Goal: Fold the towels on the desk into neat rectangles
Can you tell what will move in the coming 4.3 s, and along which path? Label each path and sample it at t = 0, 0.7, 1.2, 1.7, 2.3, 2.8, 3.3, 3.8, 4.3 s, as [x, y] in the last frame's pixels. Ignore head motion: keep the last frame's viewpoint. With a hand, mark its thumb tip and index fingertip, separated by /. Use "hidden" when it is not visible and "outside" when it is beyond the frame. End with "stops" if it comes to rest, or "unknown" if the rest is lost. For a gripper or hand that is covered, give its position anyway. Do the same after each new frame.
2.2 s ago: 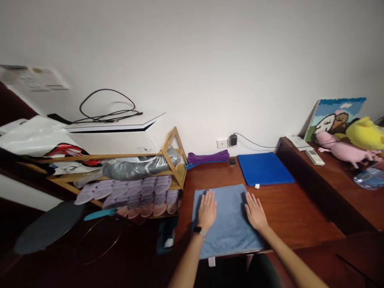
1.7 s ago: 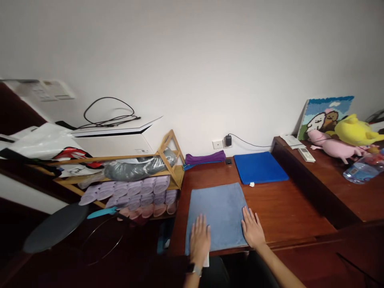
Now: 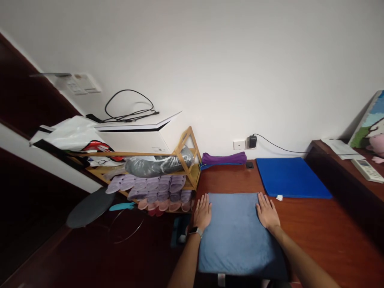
left hand: [209, 204]/[208, 194] [255, 203]/[252, 192] [212, 199]/[211, 189] [252, 218]/[250, 204] [212, 224]/[208, 211] [213, 227]/[212, 214] [260, 248]/[258, 230] [214, 243]/[211, 226] [213, 245]/[210, 227]
right hand: [257, 204]/[258, 194] [259, 204]/[258, 193] [258, 202]/[259, 192] [262, 223]/[263, 210] [263, 222]/[263, 209] [265, 247]/[267, 230] [267, 250]/[267, 232] [266, 249]/[268, 232] [257, 205]/[259, 194]

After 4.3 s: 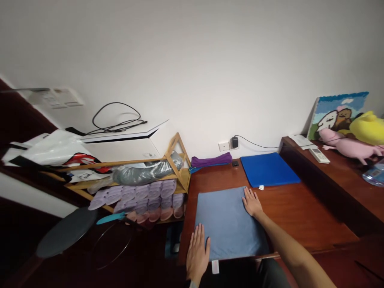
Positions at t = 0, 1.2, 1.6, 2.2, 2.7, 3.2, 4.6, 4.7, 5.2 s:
gray-blue towel: [227, 221] [227, 221] [227, 221] [227, 221] [227, 221] [227, 221] [300, 266] [298, 252] [272, 152]
left hand: [207, 240]/[203, 224] [206, 200]/[203, 192] [206, 199]/[204, 191] [243, 218]/[241, 206] [199, 227]/[197, 216] [207, 263]/[209, 244] [230, 236]/[226, 239] [243, 211]/[237, 212] [249, 143]/[248, 144]
right hand: [243, 197]/[244, 188] [243, 198]/[243, 188] [241, 196]/[243, 187] [247, 218]/[248, 206] [247, 218]/[248, 206] [254, 244]/[255, 227] outside/[374, 234] [362, 211]/[345, 206] [317, 134]/[310, 133]

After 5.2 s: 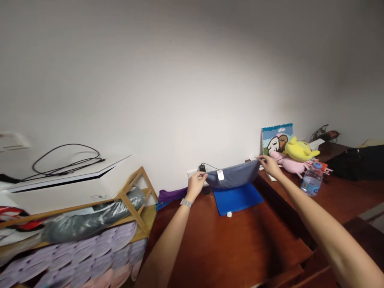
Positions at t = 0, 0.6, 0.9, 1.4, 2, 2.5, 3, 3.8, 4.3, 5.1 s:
gray-blue towel: [234, 178] [238, 194] stops
purple towel: [173, 194] [173, 194] [173, 194] [173, 194] [177, 196] [147, 180] [126, 255] outside outside outside
left hand: [207, 174]/[207, 174] [209, 245]/[211, 237] [167, 262]/[169, 253] [166, 266]/[169, 255] stops
right hand: [259, 160]/[257, 159] [262, 218]/[261, 212] [263, 217]/[262, 210] [208, 213]/[204, 214] [188, 190]/[188, 191] [160, 156]/[162, 154] [160, 167]/[165, 165] outside [236, 280]/[229, 268] [273, 263]/[271, 252]

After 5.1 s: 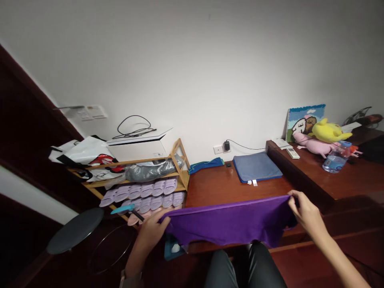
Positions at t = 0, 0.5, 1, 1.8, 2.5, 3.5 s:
purple towel: [228, 224] [226, 255] [229, 227] [233, 207] [234, 209] [235, 211]
left hand: [167, 215]/[173, 211] [145, 234]/[146, 235] [164, 198]/[165, 204] [178, 243]/[184, 238] [185, 234]/[188, 229] [195, 201]/[195, 194]
right hand: [289, 200]/[287, 196] [312, 241]/[311, 244] [312, 197]/[305, 191] unknown

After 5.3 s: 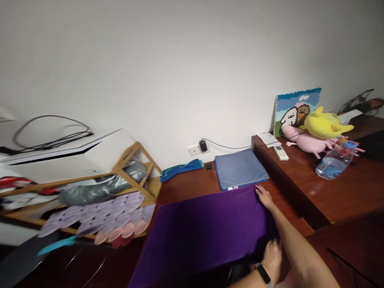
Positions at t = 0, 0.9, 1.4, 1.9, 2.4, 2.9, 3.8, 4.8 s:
purple towel: [210, 232] [179, 256] [180, 253] [172, 257] [137, 244] [163, 284] [193, 220] [175, 209]
left hand: [287, 255]/[292, 248] outside outside outside outside outside [172, 271]/[175, 252] [114, 189]/[120, 186]
right hand: [257, 189]/[254, 186] [155, 209]/[158, 205] [164, 211]/[163, 205] unknown

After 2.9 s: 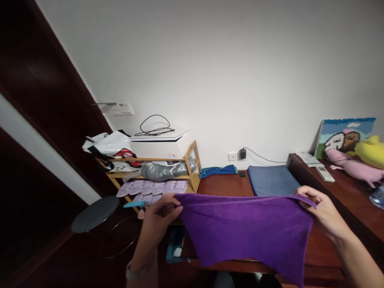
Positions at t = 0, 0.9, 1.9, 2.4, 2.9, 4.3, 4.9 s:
purple towel: [247, 230] [233, 212] [231, 194] [228, 195] [231, 219] [229, 222] [229, 222]
left hand: [181, 208]/[177, 207] [215, 250]/[218, 234] [198, 165]/[198, 165] [196, 208]/[199, 209] [197, 249]/[202, 245] [211, 202]/[210, 194] [237, 203]/[235, 195]
right hand: [296, 199]/[297, 200] [256, 248]/[251, 234] [260, 163]/[259, 165] [263, 208]/[258, 206] [268, 254]/[260, 245] [245, 202]/[247, 195] [231, 206]/[231, 197]

